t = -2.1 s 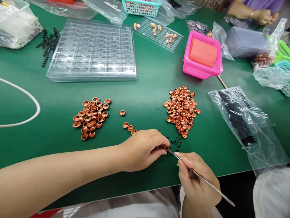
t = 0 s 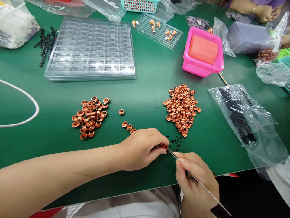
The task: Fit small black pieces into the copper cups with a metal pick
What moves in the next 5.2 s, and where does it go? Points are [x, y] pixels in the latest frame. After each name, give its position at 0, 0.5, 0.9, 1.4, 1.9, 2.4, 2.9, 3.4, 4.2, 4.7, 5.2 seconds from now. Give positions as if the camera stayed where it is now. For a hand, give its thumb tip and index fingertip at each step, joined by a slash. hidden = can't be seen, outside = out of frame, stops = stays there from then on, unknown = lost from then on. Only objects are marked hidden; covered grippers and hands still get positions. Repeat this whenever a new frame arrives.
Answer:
metal tweezers (pick): [199, 182] [199, 182] [199, 182] [201, 182] [200, 180] [200, 180] [199, 180] [199, 185] [207, 183] [214, 186] [222, 204]
copper cup: [165, 147] [165, 147] [165, 147] [165, 147] [165, 147] [165, 147] [164, 147] [165, 150] [167, 147] [167, 147] [169, 155]
left hand: [165, 148]/[169, 148] [166, 149]/[168, 148] [165, 149]/[168, 148] [165, 150]/[169, 148] [164, 150]/[168, 149] [164, 149]/[168, 149] [165, 147]/[168, 150] [165, 150]/[168, 153] [167, 149]/[169, 151] [167, 150]/[170, 150] [169, 158]/[172, 157]
right hand: [178, 164]/[179, 162] [178, 164]/[179, 162] [177, 163]/[179, 162] [180, 165]/[182, 163] [178, 164]/[180, 162] [179, 163]/[180, 161] [178, 163]/[180, 161] [181, 168]/[182, 168] [184, 165]/[187, 165] [194, 169]/[196, 169] [204, 181]/[194, 170]

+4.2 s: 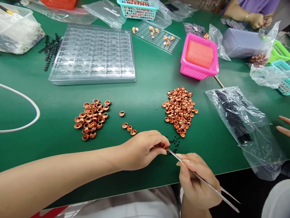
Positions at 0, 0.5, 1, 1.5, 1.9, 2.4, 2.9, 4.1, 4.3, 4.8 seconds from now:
metal tweezers (pick): [203, 180] [210, 182] [217, 199] [179, 194] [176, 193] [172, 188] [192, 179] [187, 171] [187, 171] [218, 171]
copper cup: [166, 147] [166, 147] [168, 154] [166, 159] [165, 161] [163, 162] [134, 132] hidden hidden hidden
copper cup: hidden hidden hidden hidden hidden hidden hidden hidden [165, 119] [161, 126]
left hand: [166, 149]/[168, 150] [166, 150]/[169, 149] [168, 157]/[170, 156] [167, 160]/[171, 162] [167, 162]/[170, 164] [165, 163]/[167, 166] [134, 133]/[137, 135] [167, 125]/[166, 118] [168, 124]/[167, 120] [158, 135]/[158, 137]
right hand: [183, 164]/[185, 163] [191, 167]/[193, 167] [201, 178]/[191, 167] [171, 164]/[166, 162] [170, 167]/[164, 163] [167, 167]/[163, 167] [183, 159]/[184, 161] [182, 157]/[181, 159] [182, 156]/[181, 158] [207, 161]/[200, 156]

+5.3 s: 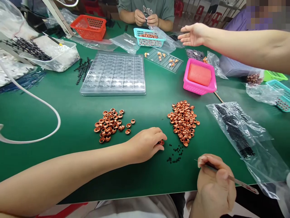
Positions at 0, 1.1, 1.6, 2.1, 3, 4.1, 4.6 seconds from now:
metal tweezers (pick): [227, 176] [216, 167] [210, 176] [213, 179] [212, 180] [210, 181] [211, 182]
copper cup: [161, 142] [166, 148] [168, 149] stops
left hand: [162, 146]/[165, 141] [167, 150]/[170, 149] [168, 152]/[172, 151] stops
right hand: [224, 171]/[210, 160] [210, 165]/[203, 160] [196, 170]/[195, 165] [197, 170]/[198, 168] [194, 171]/[196, 169] stops

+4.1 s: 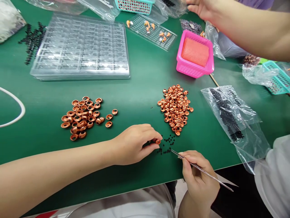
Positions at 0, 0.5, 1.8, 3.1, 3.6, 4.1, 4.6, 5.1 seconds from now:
metal tweezers (pick): [202, 170] [202, 171] [208, 181] [192, 178] [191, 181] [190, 182] [191, 181] [191, 179]
left hand: [158, 144]/[161, 143] [158, 145]/[161, 143] [160, 149]/[163, 147] stops
right hand: [184, 160]/[186, 160] [184, 161]/[186, 161] [185, 165]/[190, 166] [173, 164]/[174, 161] stops

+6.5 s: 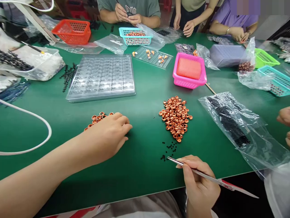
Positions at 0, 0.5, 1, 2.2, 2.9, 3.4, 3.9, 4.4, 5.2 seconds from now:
copper cup: [136, 138] [123, 130] stops
left hand: [131, 136]/[132, 135] [169, 130]/[168, 129] [160, 139]/[160, 141] [157, 148]/[157, 149] [157, 150]/[160, 148] [157, 148]/[160, 148] [160, 151]/[163, 151] stops
right hand: [184, 165]/[186, 166] [184, 167]/[185, 166] [184, 167]/[185, 166] [188, 161]/[190, 161] [188, 162]/[190, 161] [189, 161]/[190, 161] [188, 166]/[189, 164] [186, 167]/[186, 166] [186, 168]/[186, 165]

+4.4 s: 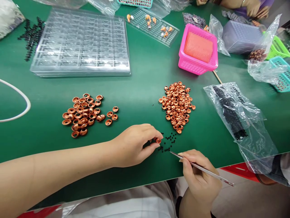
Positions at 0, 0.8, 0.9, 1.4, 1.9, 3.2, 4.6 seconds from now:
metal tweezers (pick): [202, 168] [202, 169] [202, 169] [203, 170] [207, 172] [192, 172] [191, 175]
right hand: [184, 159]/[185, 159] [184, 160]/[186, 159] [184, 160]/[186, 159] [184, 160]/[186, 159] [186, 161]/[191, 161] [173, 159]/[174, 157] [172, 159]/[172, 158]

